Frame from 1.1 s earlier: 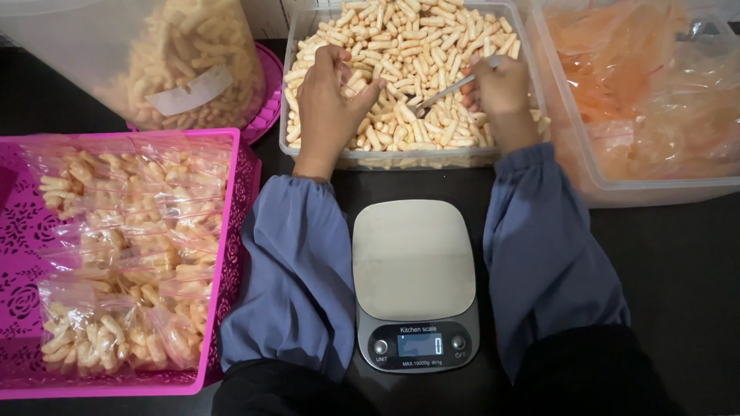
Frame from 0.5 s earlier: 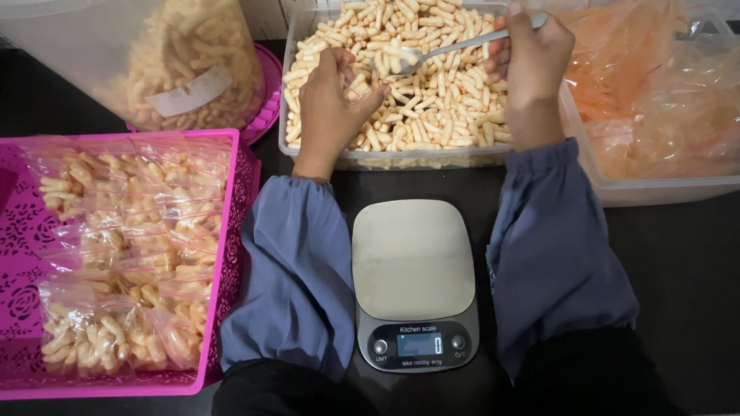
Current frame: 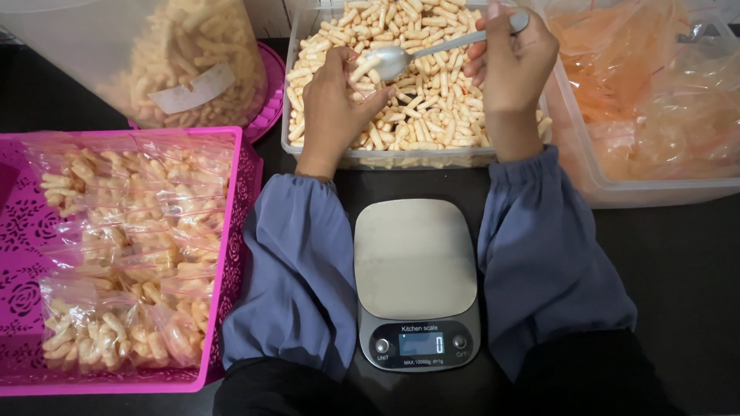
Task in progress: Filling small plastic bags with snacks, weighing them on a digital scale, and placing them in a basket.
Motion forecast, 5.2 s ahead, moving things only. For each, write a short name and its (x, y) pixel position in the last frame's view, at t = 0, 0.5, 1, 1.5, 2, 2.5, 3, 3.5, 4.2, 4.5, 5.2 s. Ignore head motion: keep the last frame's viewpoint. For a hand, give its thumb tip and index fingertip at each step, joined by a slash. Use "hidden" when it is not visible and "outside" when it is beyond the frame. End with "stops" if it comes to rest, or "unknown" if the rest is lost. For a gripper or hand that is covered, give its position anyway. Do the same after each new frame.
metal spoon: (445, 46) (431, 62) (447, 89) (438, 97) stops
small clear zip bag of snacks: (361, 86) (362, 87) (351, 81) (363, 83) (398, 139) (401, 215) (406, 234) (403, 212) (403, 212) (403, 212) (409, 236)
left hand: (394, 91)/(355, 62) (393, 88)/(357, 65) (382, 70)/(345, 52) (351, 45)/(364, 49) (383, 107)/(382, 90) (399, 194)/(393, 194) (380, 215)/(360, 188) (302, 190)/(308, 191) (317, 196)/(320, 193) (316, 197)/(321, 194) (394, 246)/(387, 246)
right hand: (496, 4)/(479, 27) (483, 34)/(469, 50) (488, 60)/(482, 61) (431, 67)/(429, 61) (380, 177)/(386, 125) (417, 198)/(410, 190) (421, 204)/(424, 186) (480, 177)/(471, 180) (477, 188)/(467, 185) (475, 189)/(465, 187) (415, 224)/(419, 222)

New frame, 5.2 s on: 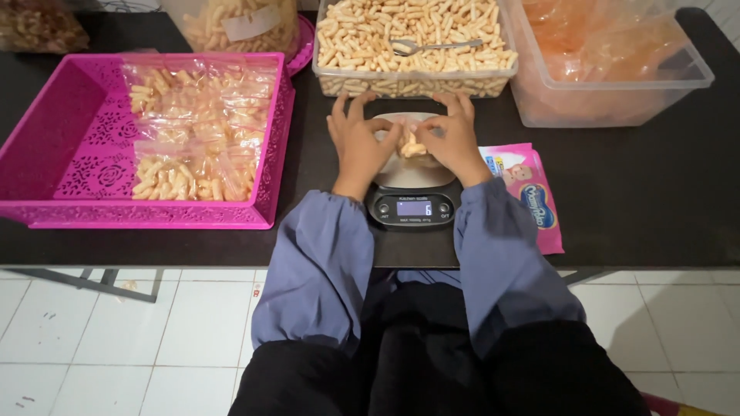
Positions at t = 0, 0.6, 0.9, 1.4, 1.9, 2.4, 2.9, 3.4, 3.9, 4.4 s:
small clear zip bag of snacks: (410, 141) (413, 118) (400, 128) (396, 144) (393, 138) (392, 134) (288, 130) (140, 124) (131, 90) (146, 96)
left hand: (399, 128)/(394, 133) (413, 121)/(395, 95) (391, 111)/(380, 96) (401, 114)/(399, 108) (386, 106)/(387, 105) (374, 104)/(374, 104) (253, 97)/(254, 97) (80, 106)/(90, 107) (84, 75)/(90, 79) (132, 111)/(128, 107)
right hand: (416, 129)/(419, 130) (425, 113)/(427, 110) (402, 123)/(415, 107) (403, 118)/(407, 111) (411, 116)/(413, 116) (411, 105)/(413, 112) (303, 95)/(309, 101) (152, 106)/(155, 106) (147, 81)/(140, 87) (168, 86)/(168, 101)

